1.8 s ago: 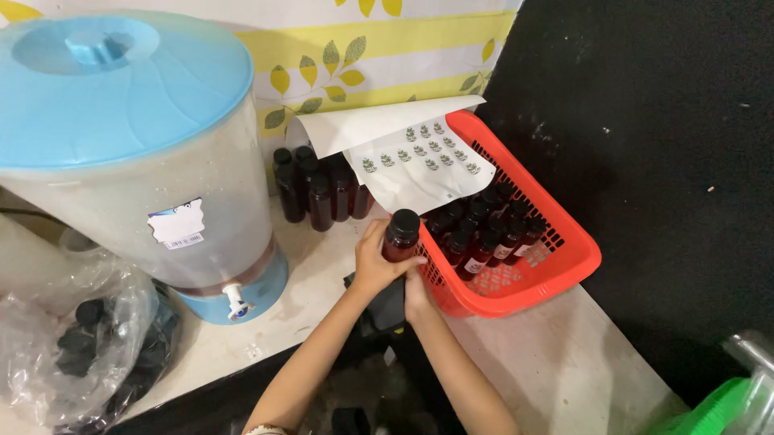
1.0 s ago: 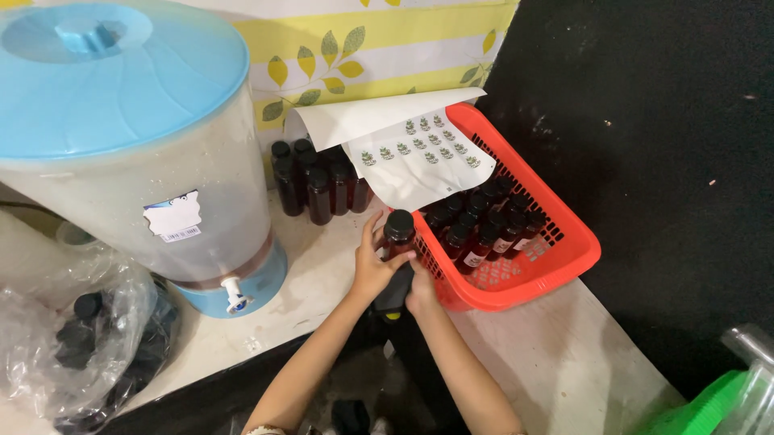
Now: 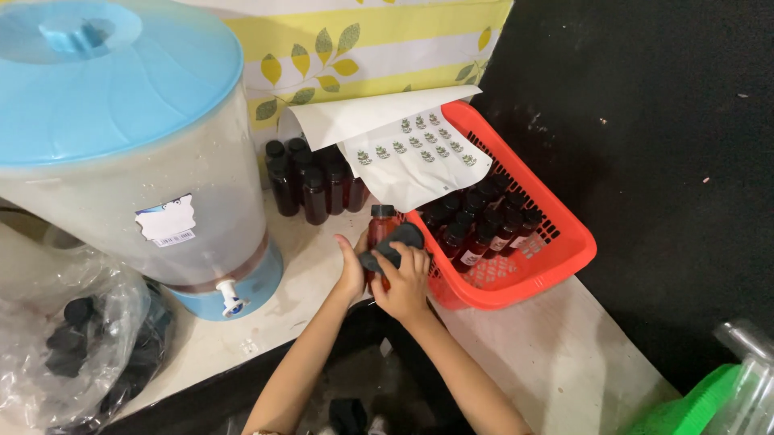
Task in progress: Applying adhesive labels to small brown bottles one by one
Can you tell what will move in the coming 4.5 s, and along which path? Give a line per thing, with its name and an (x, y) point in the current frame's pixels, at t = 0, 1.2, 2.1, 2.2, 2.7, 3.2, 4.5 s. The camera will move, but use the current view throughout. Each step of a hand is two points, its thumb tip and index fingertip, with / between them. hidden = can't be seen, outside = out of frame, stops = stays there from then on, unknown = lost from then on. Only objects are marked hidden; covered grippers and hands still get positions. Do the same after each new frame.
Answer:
small brown bottle with black cap: (381, 245) (379, 235) (388, 230) (385, 229) (383, 246) (380, 253) (374, 252)
dark grey and yellow cloth: (394, 248) (380, 298) (387, 289) (388, 284) (404, 241) (395, 242) (391, 234)
left hand: (335, 230)/(382, 216) (401, 248)/(382, 225) (405, 239)/(378, 206) (401, 234)/(377, 204) (370, 218)/(380, 208) (347, 226)/(375, 214) (395, 269)/(378, 237)
right hand: (377, 270)/(372, 252) (405, 244)/(386, 241) (404, 244)/(395, 242) (397, 245)/(401, 246) (387, 248)/(396, 233) (380, 259)/(376, 244) (389, 241)/(392, 230)

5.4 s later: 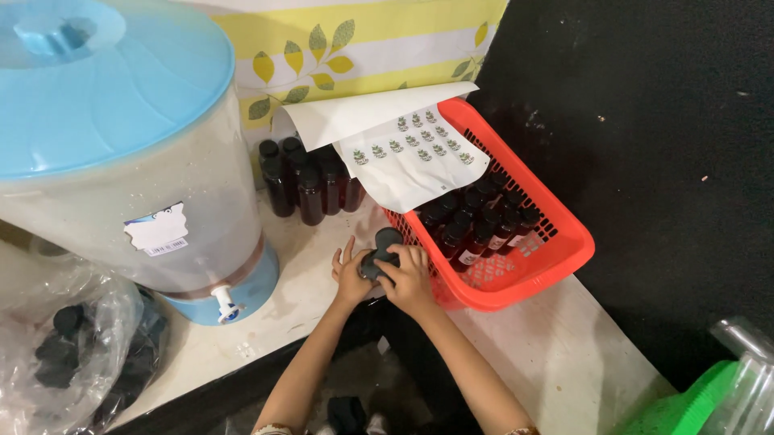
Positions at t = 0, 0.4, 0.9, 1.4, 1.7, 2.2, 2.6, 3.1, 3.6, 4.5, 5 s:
small brown bottle with black cap: (369, 268) (361, 264) (361, 265) (368, 266) (365, 269) (371, 269) (369, 268) (375, 265) (367, 263) (365, 251) (376, 234)
dark grey and yellow cloth: (386, 249) (377, 242) (374, 243) (386, 252) (375, 247) (386, 275) (385, 284) (394, 273) (385, 257) (381, 254) (399, 247)
left hand: (381, 282)/(373, 251) (369, 282)/(362, 251) (369, 279)/(361, 250) (376, 282)/(368, 252) (374, 282)/(365, 253) (375, 278)/(375, 256) (377, 278)/(370, 255) (396, 269)/(390, 251) (367, 240)/(374, 244) (373, 220)/(371, 221) (381, 216)/(370, 207)
right hand: (377, 273)/(377, 262) (364, 258)/(373, 248) (363, 256)/(368, 244) (372, 266)/(382, 259) (363, 261)/(370, 250) (387, 254)/(393, 253) (390, 262)/(391, 264) (396, 250)/(400, 256) (379, 275)/(374, 265) (359, 306)/(377, 251) (391, 270)/(388, 248)

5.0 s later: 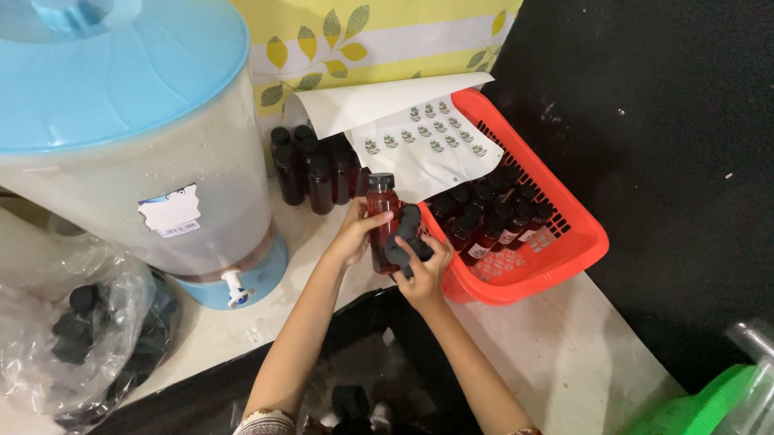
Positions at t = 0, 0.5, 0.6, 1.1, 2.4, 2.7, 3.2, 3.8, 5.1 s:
small brown bottle with black cap: (385, 225) (388, 219) (387, 222) (389, 243) (390, 255) (380, 244) (387, 237) (394, 254) (393, 244)
dark grey and yellow cloth: (408, 239) (399, 242) (399, 245) (403, 234) (409, 219) (403, 240) (400, 263) (415, 233) (408, 228)
left hand: (391, 207)/(379, 198) (394, 215)/(386, 199) (394, 218)/(387, 204) (373, 220)/(391, 226) (405, 246)/(404, 237) (393, 234)/(384, 224) (380, 229)/(385, 226) (410, 255)/(405, 228) (394, 238)/(397, 228)
right hand: (399, 262)/(397, 239) (386, 266)/(383, 243) (382, 271)/(385, 242) (400, 223)/(403, 214) (402, 221)/(406, 212) (396, 240)/(403, 245) (388, 268)/(391, 252) (408, 228)/(422, 230) (398, 227)/(402, 212)

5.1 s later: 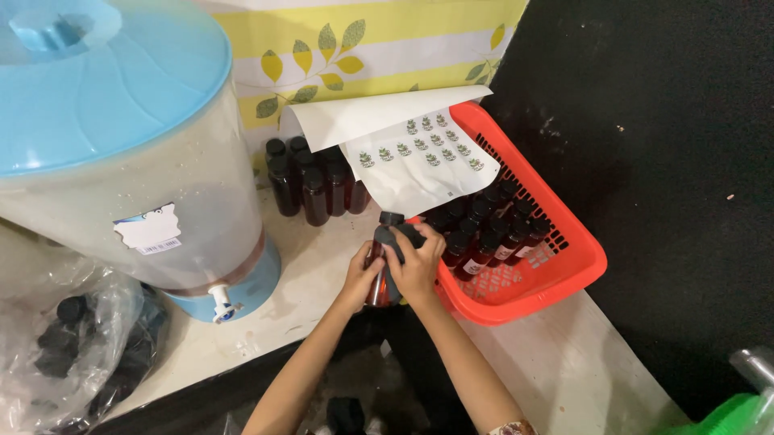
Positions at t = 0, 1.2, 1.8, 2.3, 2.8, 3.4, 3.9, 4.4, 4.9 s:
small brown bottle with black cap: (383, 262) (371, 246) (376, 265) (374, 271) (370, 276) (367, 273) (364, 279) (350, 266) (346, 267)
dark grey and yellow cloth: (398, 247) (385, 256) (392, 246) (394, 275) (386, 265) (393, 272) (403, 290) (393, 285) (376, 290)
left hand: (384, 256)/(388, 246) (362, 240)/(370, 232) (391, 277)/(380, 244) (377, 262)/(382, 258) (371, 257)/(382, 264) (362, 250)/(375, 257) (356, 260)/(373, 265) (337, 245)/(353, 245) (337, 249)/(355, 251)
right hand: (387, 245)/(392, 230) (371, 272)/(365, 258) (390, 264)/(386, 247) (391, 282)/(388, 268) (381, 279)/(372, 265) (391, 261)/(393, 265) (416, 258)/(408, 251) (393, 283)/(397, 277) (381, 297)/(403, 253)

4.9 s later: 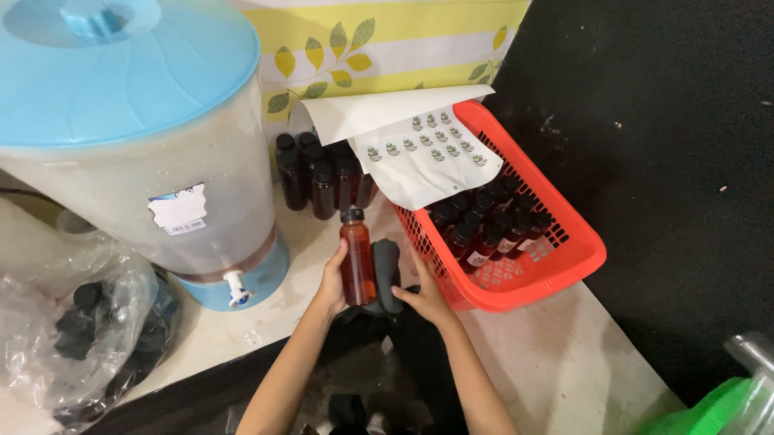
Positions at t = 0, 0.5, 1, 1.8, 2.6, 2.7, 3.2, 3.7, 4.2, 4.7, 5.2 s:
small brown bottle with black cap: (357, 257) (368, 262) (378, 265) (384, 264) (387, 262) (386, 262) (373, 244) (388, 271) (376, 260) (381, 259) (383, 278)
dark grey and yellow cloth: (386, 279) (408, 279) (404, 262) (407, 258) (409, 245) (407, 237) (401, 269) (410, 245) (409, 265) stops
left hand: (349, 239)/(365, 243) (364, 244)/(378, 245) (376, 243)/(388, 254) (382, 236)/(395, 248) (372, 228)/(400, 242) (368, 232)/(398, 246) (352, 226)/(382, 236) (382, 234)/(395, 246) (391, 254)/(384, 238) (383, 238)/(393, 240) (402, 281)/(394, 261)
right hand: (391, 286)/(412, 243) (404, 273)/(411, 256) (394, 266)/(402, 254) (390, 258)/(400, 249) (380, 250)/(385, 239) (385, 237)/(393, 229) (367, 295)/(368, 283) (391, 245)/(399, 236) (395, 268)/(402, 263) (382, 279)/(386, 266) (398, 251)/(407, 248)

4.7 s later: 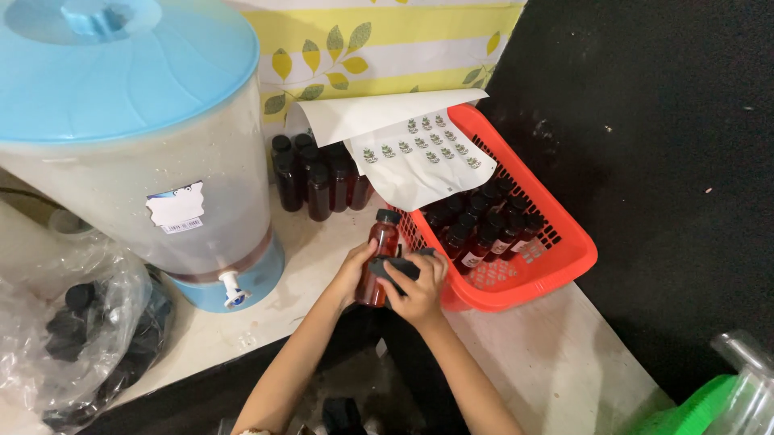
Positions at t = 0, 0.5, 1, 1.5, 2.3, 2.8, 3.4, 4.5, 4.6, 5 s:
small brown bottle with black cap: (379, 259) (380, 277) (383, 253) (401, 250) (382, 231) (377, 233) (385, 252) (404, 267) (405, 263) (396, 243)
dark grey and yellow cloth: (400, 268) (404, 264) (374, 308) (379, 310) (385, 300) (403, 263) (406, 262) (384, 322) (391, 321) (394, 311)
left hand: (380, 238)/(390, 240) (399, 280)/(391, 261) (394, 258)/(392, 224) (418, 273)/(401, 233) (386, 232)/(375, 216) (374, 224)/(380, 220) (390, 243)/(395, 238) (426, 281)/(402, 250) (426, 277)/(403, 248) (418, 258)/(395, 234)
right hand: (380, 278)/(384, 265) (395, 250)/(404, 248) (401, 258)/(395, 265) (410, 258)/(390, 255) (402, 256)/(411, 260) (388, 267)/(398, 254) (408, 235)/(409, 237) (408, 262)/(393, 257) (410, 263)/(395, 258) (412, 263)/(399, 260)

